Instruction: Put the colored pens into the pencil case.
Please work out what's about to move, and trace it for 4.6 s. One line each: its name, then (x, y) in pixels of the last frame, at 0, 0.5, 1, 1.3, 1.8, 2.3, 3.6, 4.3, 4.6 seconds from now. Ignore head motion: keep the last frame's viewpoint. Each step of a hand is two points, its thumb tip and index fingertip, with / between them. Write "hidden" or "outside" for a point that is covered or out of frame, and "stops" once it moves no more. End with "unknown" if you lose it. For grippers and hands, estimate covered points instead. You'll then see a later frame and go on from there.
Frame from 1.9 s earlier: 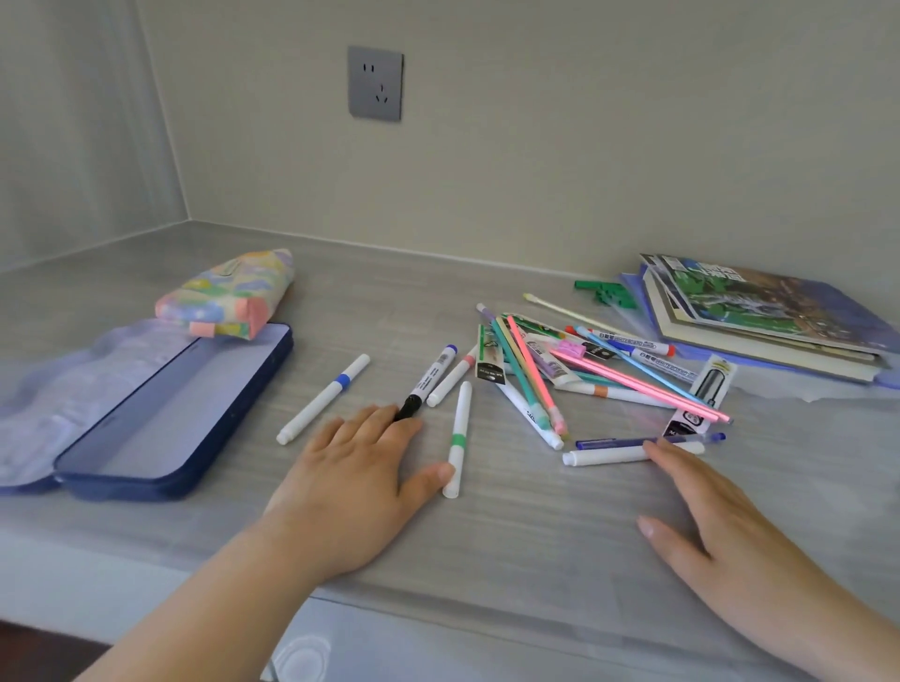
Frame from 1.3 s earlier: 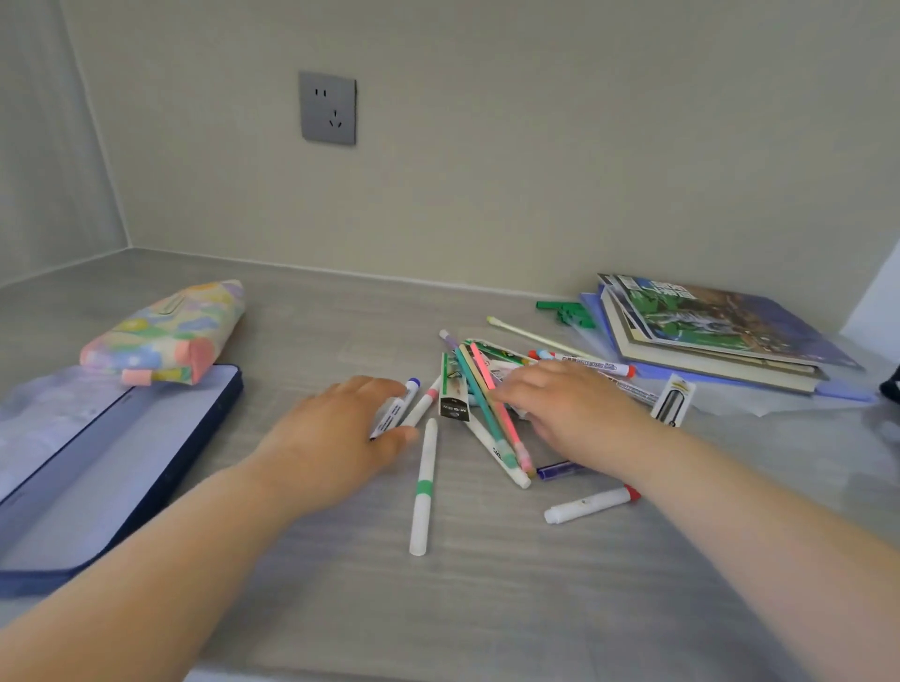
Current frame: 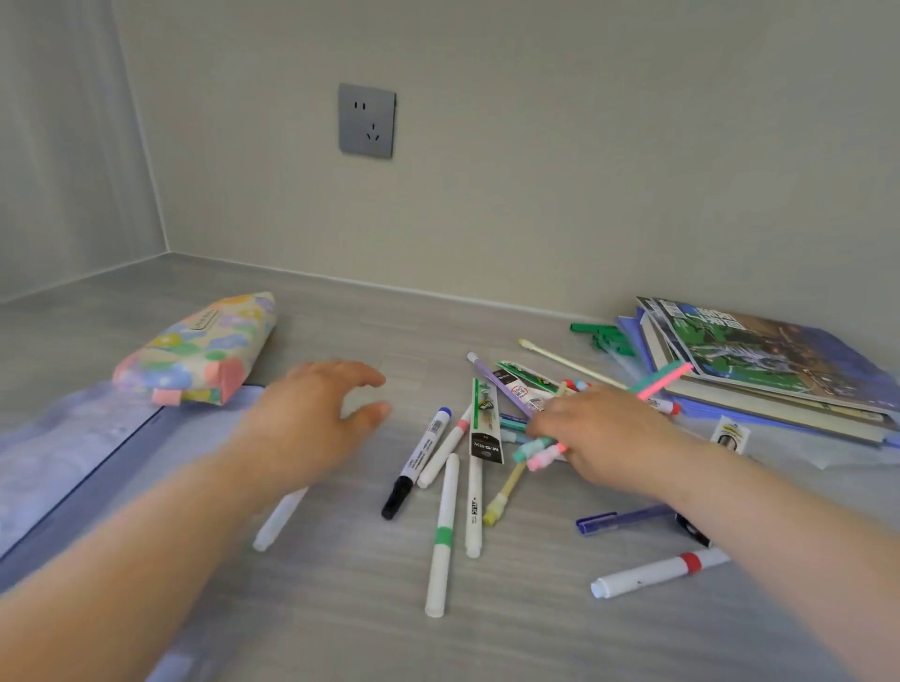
floral fabric pencil case: (201, 347) (201, 347) (209, 341) (263, 304) (518, 513) (504, 545) (471, 531) (502, 473) (484, 465)
yellow, teal and pink pencils: (598, 422) (592, 429) (595, 389) (596, 353) (878, 266) (604, 412) (472, 504) (479, 487) (497, 489)
left hand: (391, 387)/(392, 360) (127, 313)/(122, 305) (186, 324)/(178, 334) (265, 257)/(271, 258) (393, 436)/(400, 453) (403, 488)/(372, 511) (393, 467)/(415, 481) (427, 458)/(475, 415) (422, 421)/(463, 389)
right hand: (544, 436)/(523, 430) (569, 511)/(555, 467) (574, 421)/(564, 404) (563, 321)/(593, 371) (887, 170)/(766, 221) (524, 337)/(572, 419) (490, 489)/(521, 523) (487, 465)/(483, 475) (507, 448)/(489, 442)

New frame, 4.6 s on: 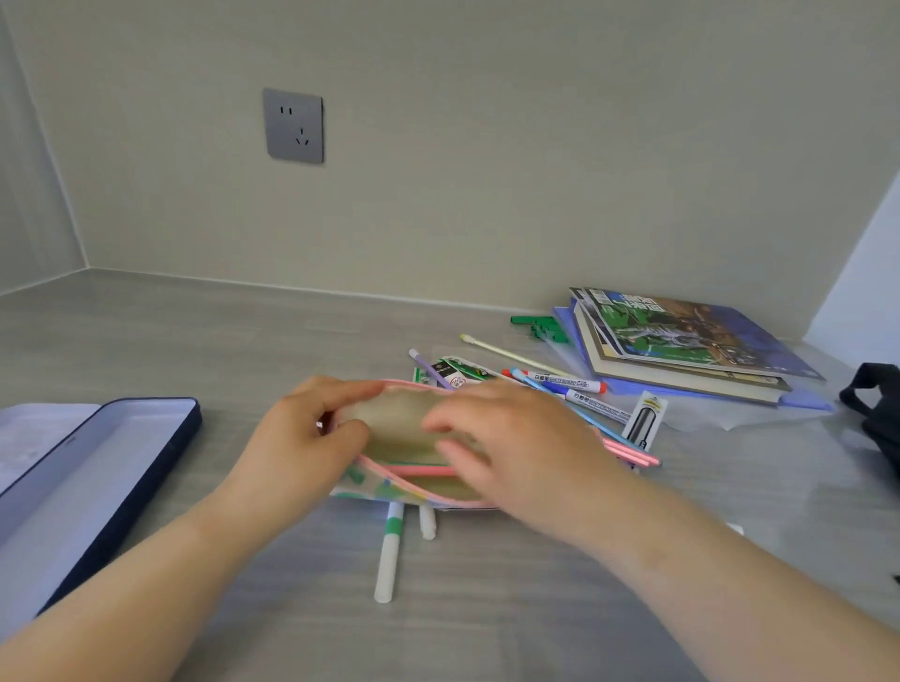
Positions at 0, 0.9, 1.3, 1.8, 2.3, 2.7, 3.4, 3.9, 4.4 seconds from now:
floral fabric pencil case: (415, 450) (459, 449) (447, 446) (445, 449) (438, 458) (419, 450) (400, 450) (385, 426) (373, 425)
pink and blue pencils: (605, 432) (564, 405) (602, 385) (638, 250) (425, 370) (437, 410) (399, 452) (363, 436) (363, 436)
left hand: (353, 415)/(391, 380) (362, 410)/(388, 389) (356, 406)/(378, 388) (362, 412)/(383, 389) (363, 412)/(385, 385) (352, 426)/(394, 395) (373, 438)/(393, 391) (293, 382)/(318, 357) (305, 389)/(320, 356)
right hand: (429, 430)/(414, 427) (572, 415)/(549, 396) (608, 381)/(585, 368) (568, 251)/(573, 276) (417, 399)/(419, 405) (459, 423)/(441, 431) (420, 434)/(416, 452) (454, 319)/(439, 317) (436, 384)/(440, 389)

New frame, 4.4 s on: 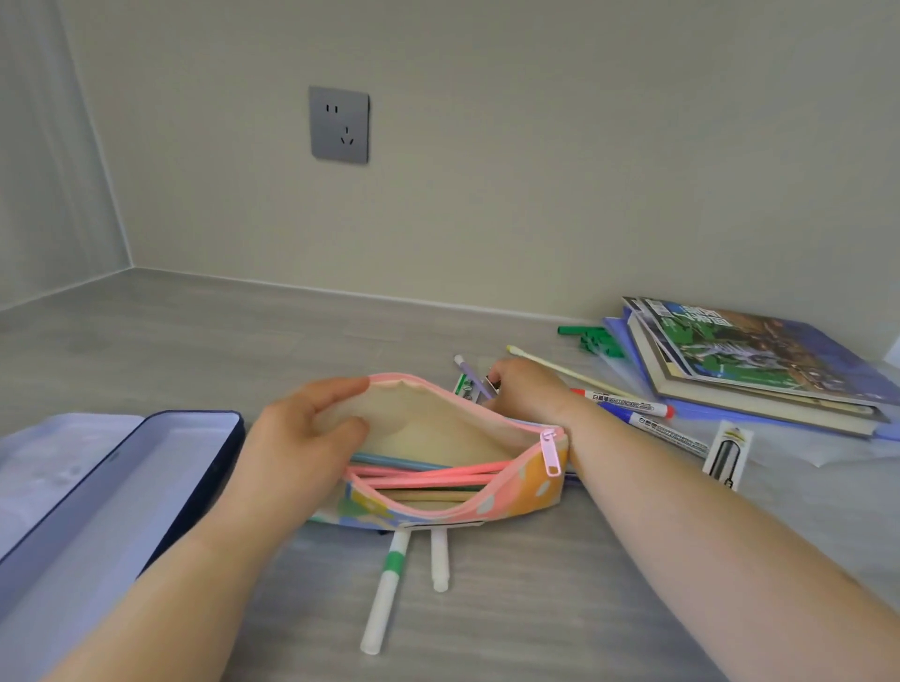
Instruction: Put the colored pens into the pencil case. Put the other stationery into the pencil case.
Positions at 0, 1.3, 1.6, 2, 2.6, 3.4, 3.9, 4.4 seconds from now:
floral fabric pencil case: (433, 457) (452, 457) (450, 461) (452, 465) (426, 473) (443, 468) (459, 450) (408, 426)
pale yellow and purple pencils: (568, 373) (610, 295) (654, 251) (535, 345) (413, 434) (439, 456) hidden hidden
left hand: (359, 413)/(378, 379) (371, 419)/(389, 384) (371, 421)/(388, 373) (369, 402)/(396, 377) (374, 382)/(388, 415) (419, 426)/(417, 456) (391, 419)/(396, 453) (341, 374)/(356, 407)
right hand: (487, 403)/(493, 409) (601, 301)/(602, 322) (622, 244)/(608, 284) (474, 385)/(499, 417) (405, 442)/(424, 436) (461, 437)/(440, 432) (616, 377)/(600, 378) (603, 440)/(610, 469)

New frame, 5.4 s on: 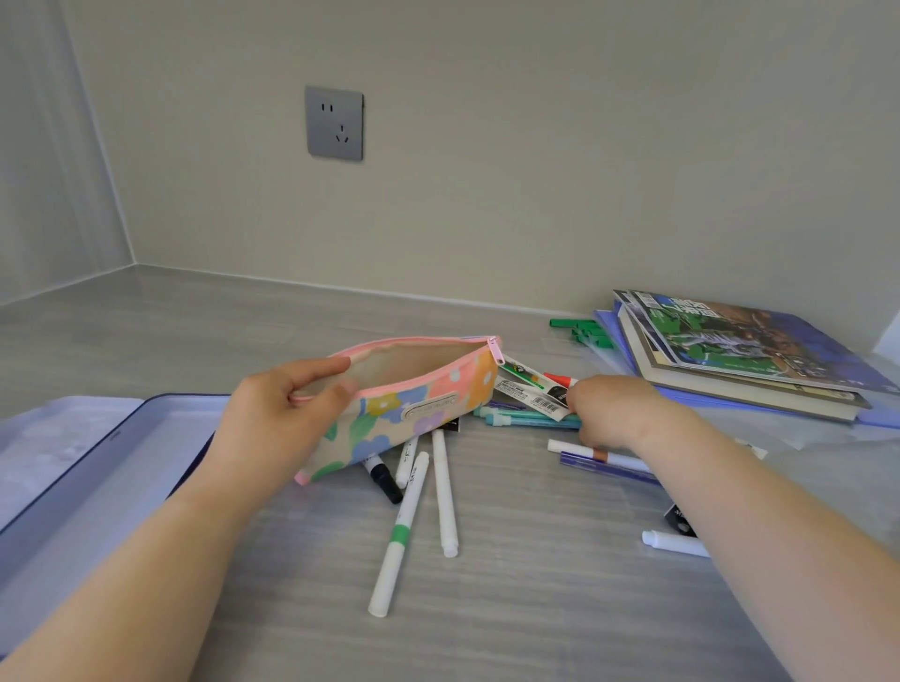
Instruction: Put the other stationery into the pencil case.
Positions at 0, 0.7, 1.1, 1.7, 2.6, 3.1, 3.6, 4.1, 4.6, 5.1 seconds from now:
floral fabric pencil case: (401, 405) (395, 407) (396, 408) (361, 411) (373, 415) (404, 419) (404, 417) (411, 416) (409, 417) (414, 427)
blue and mint green pencils: (548, 420) (653, 344) (588, 217) (390, 394) (374, 413) (422, 418) stops
purple gel pens: (615, 468) (615, 468) (615, 468) (615, 468) (615, 468) (604, 472) (584, 409) (523, 420) (588, 391) (566, 330)
left hand: (343, 376)/(355, 357) (347, 371)/(353, 347) (319, 387)/(338, 393) (314, 372)/(319, 363) (322, 360)/(318, 351) (320, 376)/(342, 378) (321, 375)/(339, 378) (321, 381)/(348, 387) (329, 387)/(355, 399) (336, 401)/(372, 410)
right hand: (587, 424)/(591, 431) (677, 359)/(673, 359) (517, 261)/(517, 259) (428, 371)/(416, 362) (401, 401)/(368, 392) (601, 465)/(585, 450) (577, 406)/(568, 404) (552, 418)/(551, 427) (573, 400)/(583, 393) (563, 310)/(574, 324)

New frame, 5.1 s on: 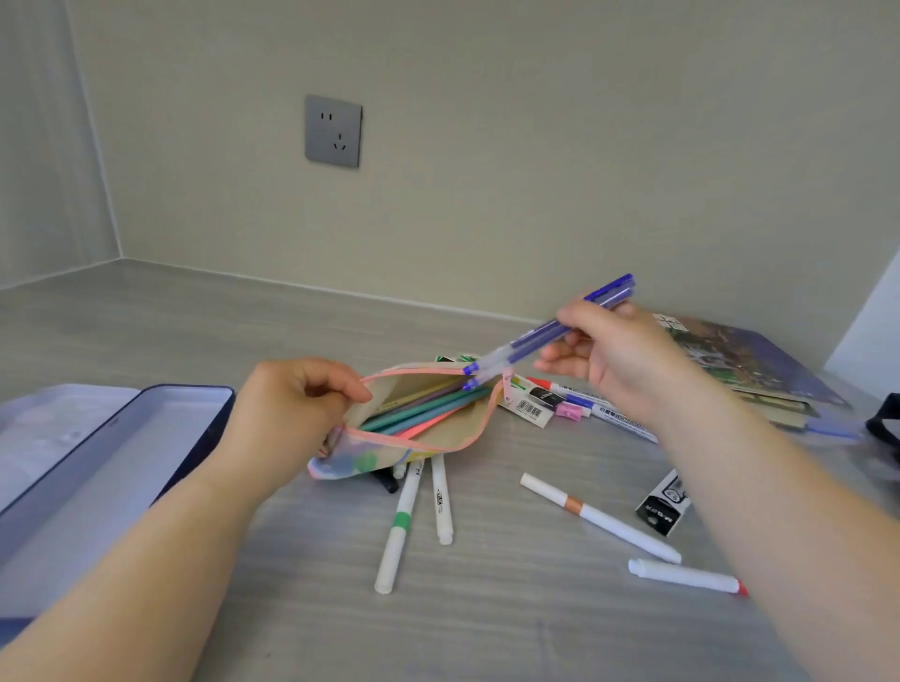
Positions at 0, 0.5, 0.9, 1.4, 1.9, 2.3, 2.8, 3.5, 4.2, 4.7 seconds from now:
floral fabric pencil case: (408, 419) (395, 425) (417, 426) (430, 436) (421, 431) (427, 427) (415, 418) (408, 412) (411, 417) (408, 419)
purple gel pens: (548, 333) (414, 423) (421, 434) stops
white marker with red band: (692, 578) (692, 578) (692, 578) (726, 634) (616, 545) stops
pen refill packets: (667, 501) (667, 501) (667, 501) (667, 501) (667, 501) (667, 494) (576, 371) (533, 347) (591, 432) (608, 384)
left hand: (334, 394)/(371, 401) (331, 399)/(368, 406) (336, 395)/(369, 411) (356, 406)/(405, 419) (345, 410)/(390, 415) (365, 408)/(403, 383) (361, 395)/(387, 372) (347, 391)/(374, 370) (339, 395)/(379, 380) (328, 401)/(372, 374)
right hand: (546, 316)/(556, 328) (418, 391)/(417, 444) (521, 408)/(537, 448) (697, 626)/(732, 633) (583, 524)/(595, 518) (669, 480)/(659, 486) (566, 384)/(582, 390) (531, 372)/(527, 370) (604, 441)/(557, 423) (597, 383)/(602, 380)

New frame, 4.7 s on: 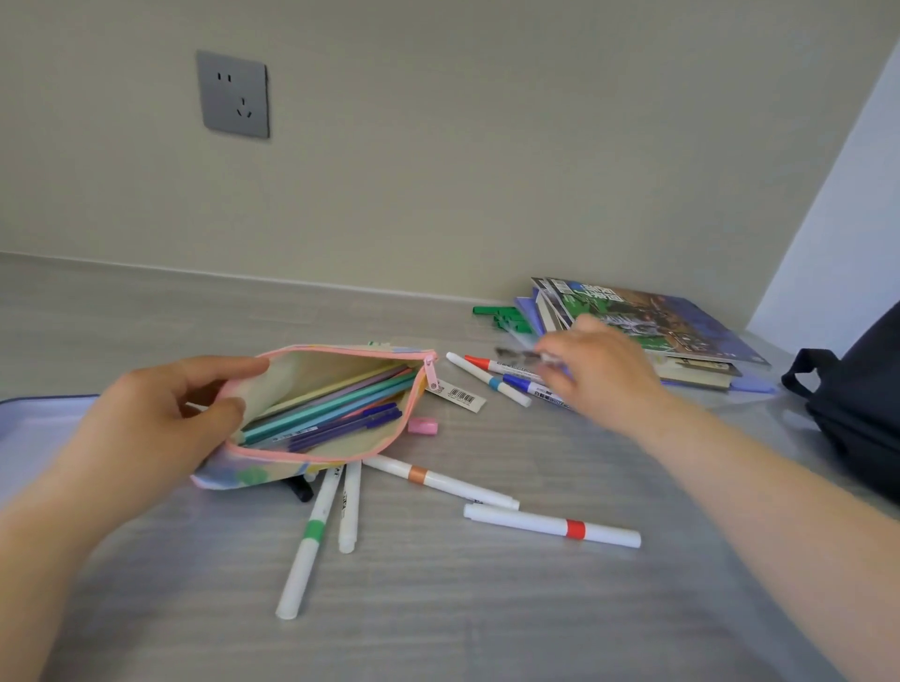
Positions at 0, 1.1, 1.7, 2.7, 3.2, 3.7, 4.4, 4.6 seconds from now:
floral fabric pencil case: (321, 415) (251, 400) (231, 393) (227, 397) (243, 398) (247, 398) (284, 402) (278, 402)
pen refill packets: (541, 359) (422, 347) (346, 332) (424, 336) (475, 398) (450, 417) (518, 274) (468, 258)
left hand: (225, 402)/(267, 366) (120, 375)/(181, 334) (101, 373)/(166, 324) (94, 381)/(145, 319) (115, 378)/(175, 332) (128, 375)/(182, 328) (173, 374)/(227, 345) (179, 365)/(230, 336)
right hand: (532, 358)/(537, 355) (431, 370)/(432, 370) (370, 369)/(347, 354) (437, 355)/(431, 348) (466, 413)/(462, 385) (451, 430)/(451, 407) (480, 261)/(498, 252) (464, 207)/(483, 215)

